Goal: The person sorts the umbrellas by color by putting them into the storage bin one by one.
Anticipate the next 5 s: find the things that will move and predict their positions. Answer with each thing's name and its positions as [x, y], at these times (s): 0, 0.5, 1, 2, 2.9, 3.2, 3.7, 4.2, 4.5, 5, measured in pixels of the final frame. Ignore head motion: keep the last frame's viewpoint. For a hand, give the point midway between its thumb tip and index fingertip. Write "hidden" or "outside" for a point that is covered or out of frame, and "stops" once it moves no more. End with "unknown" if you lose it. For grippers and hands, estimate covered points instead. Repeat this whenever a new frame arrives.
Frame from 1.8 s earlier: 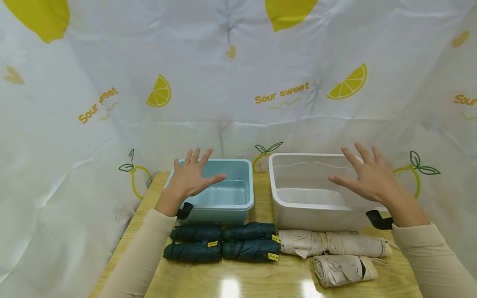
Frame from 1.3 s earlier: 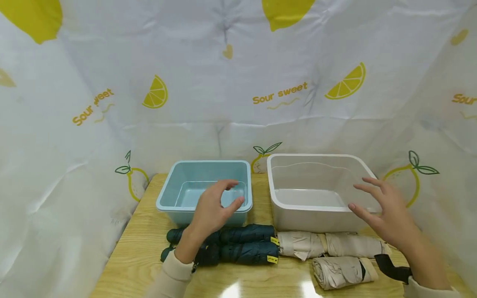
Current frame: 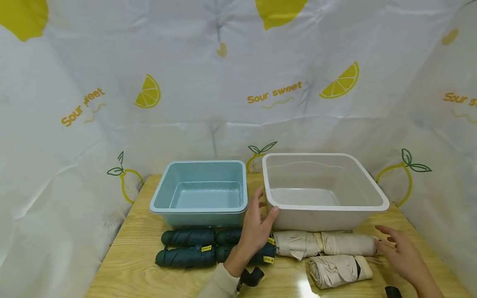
beige folded umbrella: [351, 244] [351, 244] [352, 245] [357, 244] [358, 242] [363, 239] [366, 233] [367, 226] [365, 218] [360, 198]
right hand: [383, 233] [377, 243] [375, 244] [381, 240] [386, 237] [391, 234] [398, 226] [403, 217] [403, 210] [398, 192]

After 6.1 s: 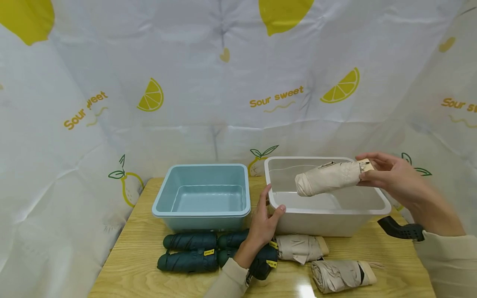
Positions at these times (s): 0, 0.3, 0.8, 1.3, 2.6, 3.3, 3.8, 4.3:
beige folded umbrella: [333, 176] [323, 171] [313, 168] [304, 170] [289, 182] [286, 186] [288, 188] [291, 190]
right hand: [363, 169] [351, 162] [337, 159] [326, 161] [304, 173] [300, 178] [305, 179] [313, 183]

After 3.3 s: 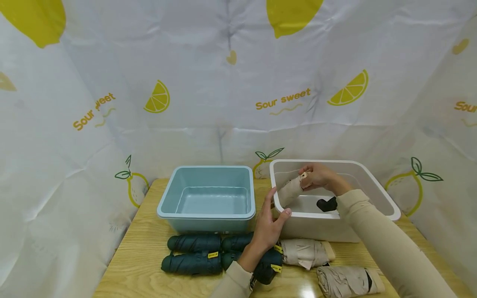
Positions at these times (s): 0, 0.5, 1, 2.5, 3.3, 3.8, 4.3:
beige folded umbrella: [291, 190] [294, 191] [297, 194] [299, 200] stops
right hand: [306, 181] [311, 182] [319, 186] [318, 174] [357, 203] [375, 251] [376, 273]

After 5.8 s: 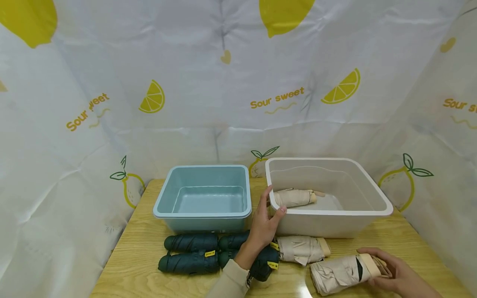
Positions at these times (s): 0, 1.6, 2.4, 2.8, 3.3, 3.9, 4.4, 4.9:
beige folded umbrella with black patch: [344, 272] hidden [348, 249] [346, 241] [342, 232] [337, 221] [334, 211] [335, 197]

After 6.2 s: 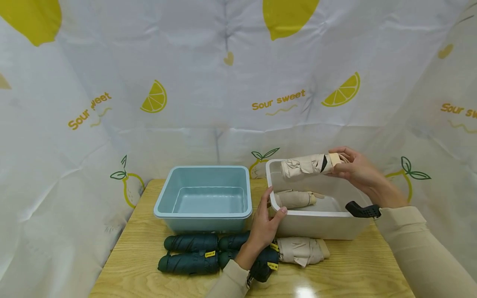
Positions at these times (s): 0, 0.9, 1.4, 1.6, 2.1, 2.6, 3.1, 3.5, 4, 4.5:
beige folded umbrella with black patch: [310, 165] [297, 170] [293, 175] [292, 176] [291, 183] [293, 187] stops
right hand: [336, 161] [318, 164] [311, 167] [311, 168] [309, 176] [314, 184] [316, 189] [316, 181] [319, 172] [346, 202]

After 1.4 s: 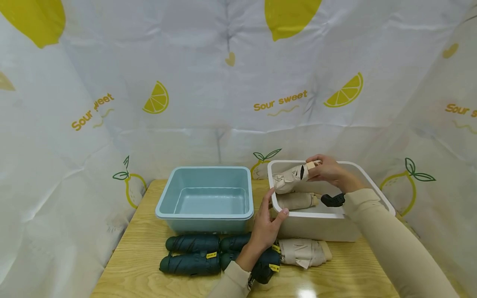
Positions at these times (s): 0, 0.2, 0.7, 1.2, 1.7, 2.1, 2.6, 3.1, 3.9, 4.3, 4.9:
beige folded umbrella with black patch: [294, 176] [294, 177] [293, 184] [294, 188] stops
right hand: [313, 168] [313, 169] [311, 177] [316, 185] [318, 190] [318, 182] [322, 174] [348, 204] [331, 246] [327, 249] [325, 258]

